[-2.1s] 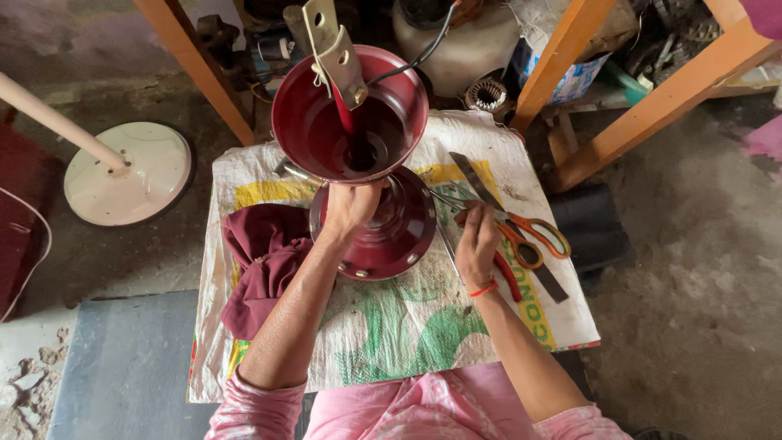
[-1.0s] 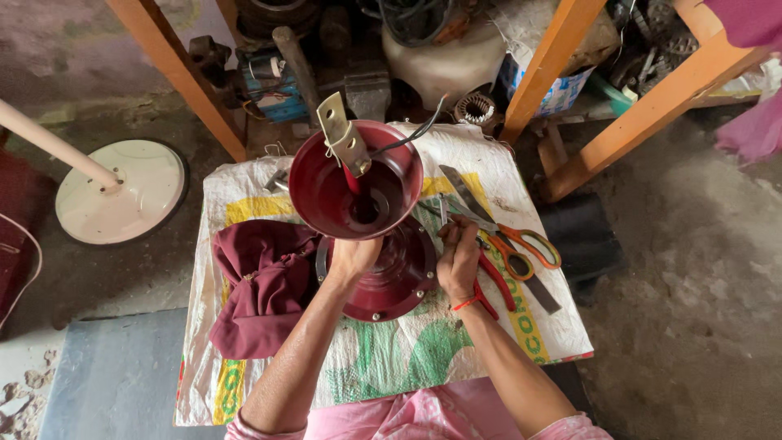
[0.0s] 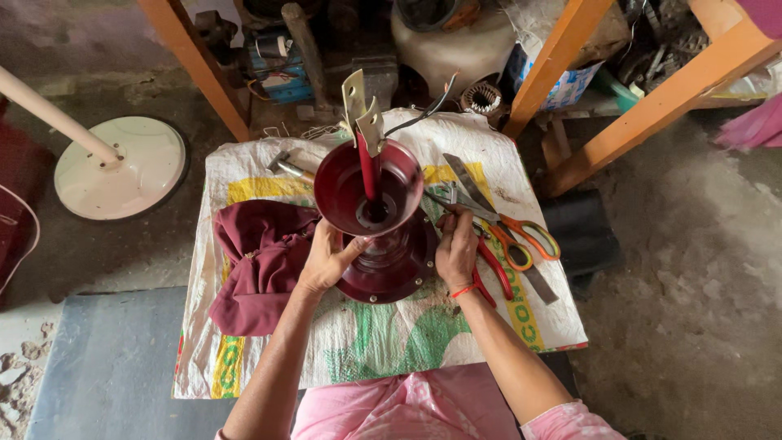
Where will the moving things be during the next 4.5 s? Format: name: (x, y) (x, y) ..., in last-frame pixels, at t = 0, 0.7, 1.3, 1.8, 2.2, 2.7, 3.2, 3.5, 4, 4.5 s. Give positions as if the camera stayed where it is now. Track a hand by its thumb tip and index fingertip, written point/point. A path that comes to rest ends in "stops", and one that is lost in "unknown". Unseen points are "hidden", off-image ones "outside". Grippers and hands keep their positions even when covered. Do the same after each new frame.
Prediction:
silver socket wrench: (453, 197) (451, 196) hidden hidden hidden hidden hidden (466, 179) (472, 180) (464, 188)
left hand: (376, 240)/(368, 210) (335, 217)/(331, 208) stops
right hand: (453, 215)/(449, 210) (443, 215)/(444, 211) (393, 185)/(396, 180) (477, 188)/(481, 177) (447, 221)/(452, 217) (441, 210)/(447, 205) (433, 193)/(435, 186) (430, 189)/(438, 182) (480, 187)/(485, 182) (453, 205)/(483, 196)

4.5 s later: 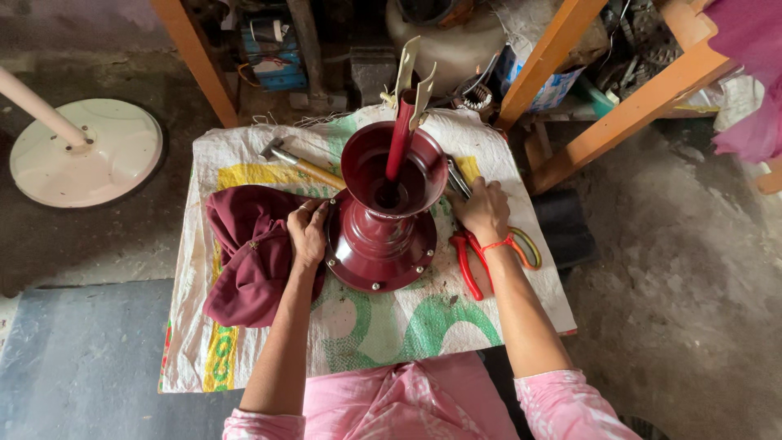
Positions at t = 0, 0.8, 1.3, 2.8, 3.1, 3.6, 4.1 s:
maroon ceiling fan motor with downrod: (384, 220) (398, 230) (411, 203) (406, 207) (402, 212) (387, 193) (390, 187)
hammer with yellow handle: (305, 165) (305, 165) (313, 163) (293, 199) stops
left hand: (324, 205)/(330, 200) (334, 210)/(331, 211) (347, 183)/(343, 194) (354, 201)/(349, 200) (346, 204)/(348, 202) (330, 202)/(334, 203) (327, 250)/(300, 222)
right hand: (447, 196)/(476, 189) (439, 206)/(437, 210) (449, 198)/(451, 193) (443, 198)/(447, 194) (439, 191)/(445, 189) (425, 174)/(425, 173) (453, 165)/(449, 163)

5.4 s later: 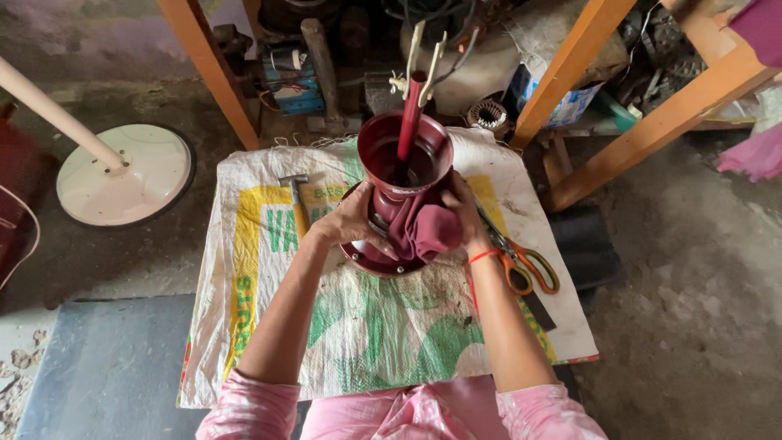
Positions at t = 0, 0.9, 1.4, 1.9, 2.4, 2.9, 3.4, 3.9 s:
maroon cloth: (422, 227) (437, 211) (422, 217) (432, 220) (427, 224) (479, 212) (472, 199) (429, 209)
left hand: (395, 252)/(391, 175) (405, 249)/(378, 171) (400, 245)/(374, 174) (405, 250)/(374, 175) (406, 245)/(374, 177) (415, 233)/(358, 184) (388, 245)/(357, 158) (399, 235)/(384, 173)
right hand: (439, 192)/(441, 164) (430, 205)/(430, 178) (411, 217)/(419, 201) (424, 212)/(424, 189) (419, 227)/(426, 201) (481, 221)/(489, 211) (475, 201)/(478, 190) (422, 183)/(423, 167)

